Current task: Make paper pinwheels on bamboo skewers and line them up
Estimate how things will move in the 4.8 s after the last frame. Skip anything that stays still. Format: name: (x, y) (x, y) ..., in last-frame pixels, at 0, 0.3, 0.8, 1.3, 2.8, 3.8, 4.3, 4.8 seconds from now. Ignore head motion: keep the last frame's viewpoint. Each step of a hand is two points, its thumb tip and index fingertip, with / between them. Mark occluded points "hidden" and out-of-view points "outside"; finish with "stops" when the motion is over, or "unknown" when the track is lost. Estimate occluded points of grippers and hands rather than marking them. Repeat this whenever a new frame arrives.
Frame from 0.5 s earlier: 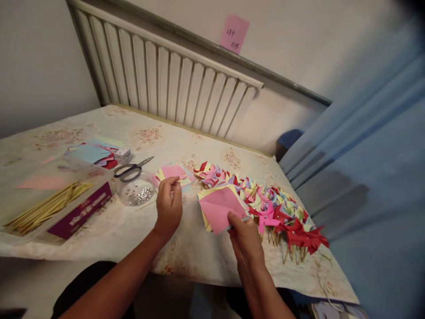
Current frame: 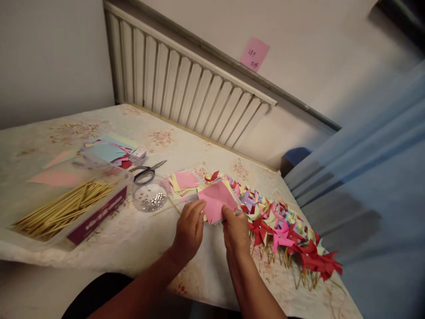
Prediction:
stack of multicolored paper squares: (217, 200) (206, 192) (194, 199) (196, 203) (201, 208) (199, 210) (193, 205) (196, 206)
purple paper square with diagonal cuts: hidden hidden (194, 196) (196, 200) (201, 206) (199, 207) (193, 201) (196, 203)
left hand: (201, 215)/(208, 204) (199, 208)/(204, 196) (193, 200)/(192, 198) (193, 201)/(190, 197) (198, 204)/(201, 197) (197, 202)/(199, 195) (191, 199)/(189, 195) (193, 201)/(192, 197)
right hand: (224, 204)/(223, 207) (212, 206)/(208, 195) (199, 222)/(189, 203) (214, 193)/(215, 188) (206, 199)/(207, 194) (204, 190)/(202, 197) (210, 203)/(207, 200) (198, 206)/(203, 198)

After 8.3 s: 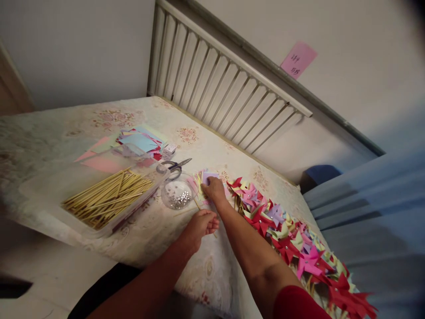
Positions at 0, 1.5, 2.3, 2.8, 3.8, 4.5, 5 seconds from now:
purple paper square with diagonal cuts: (211, 178) (230, 177) (221, 205) (227, 218) (230, 233) (239, 257) (253, 288)
left hand: (217, 215)/(217, 216) (219, 211)/(217, 215) (221, 205)/(220, 201) (228, 216)/(228, 209) (230, 231)/(231, 222) (232, 226)/(229, 237) (197, 239)/(195, 243)
right hand: (204, 184)/(207, 182) (237, 175)/(232, 175) (229, 226)/(226, 216) (245, 220)/(240, 218) (239, 225)/(237, 226) (256, 249)/(255, 260) (270, 281)/(271, 294)

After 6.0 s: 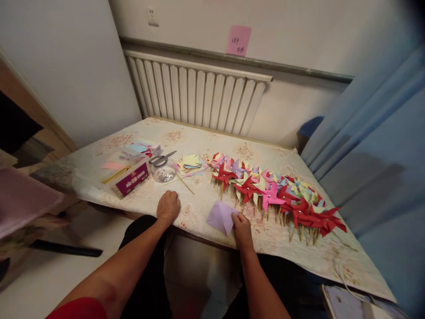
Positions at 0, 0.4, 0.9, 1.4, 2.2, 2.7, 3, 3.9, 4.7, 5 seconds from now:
purple paper square with diagonal cuts: (222, 217) (222, 218) (220, 218) (219, 218) (220, 218) (220, 218) (220, 218) (204, 216) (208, 216) (204, 217)
left hand: (176, 197)/(177, 198) (176, 197)/(177, 198) (176, 199)/(177, 199) (176, 199)/(177, 200) (176, 199)/(177, 200) (176, 199)/(177, 200) (176, 199)/(177, 200) (177, 198)/(177, 198) (203, 221)/(209, 211) (202, 221)/(207, 210)
right hand: (232, 213)/(232, 220) (234, 215)/(234, 222) (233, 215)/(236, 225) (233, 215)/(235, 225) (233, 216)/(235, 225) (233, 216)/(235, 225) (233, 215)/(235, 224) (219, 207)/(219, 206) (199, 234)/(202, 214) (197, 232)/(205, 210)

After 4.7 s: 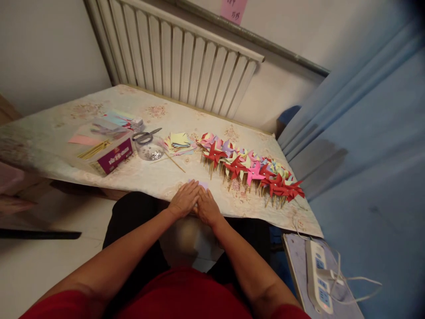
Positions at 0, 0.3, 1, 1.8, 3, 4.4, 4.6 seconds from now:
right hand: (191, 207)/(193, 190) (190, 206)/(196, 187) (196, 198)/(202, 184) (205, 195)/(203, 187) stops

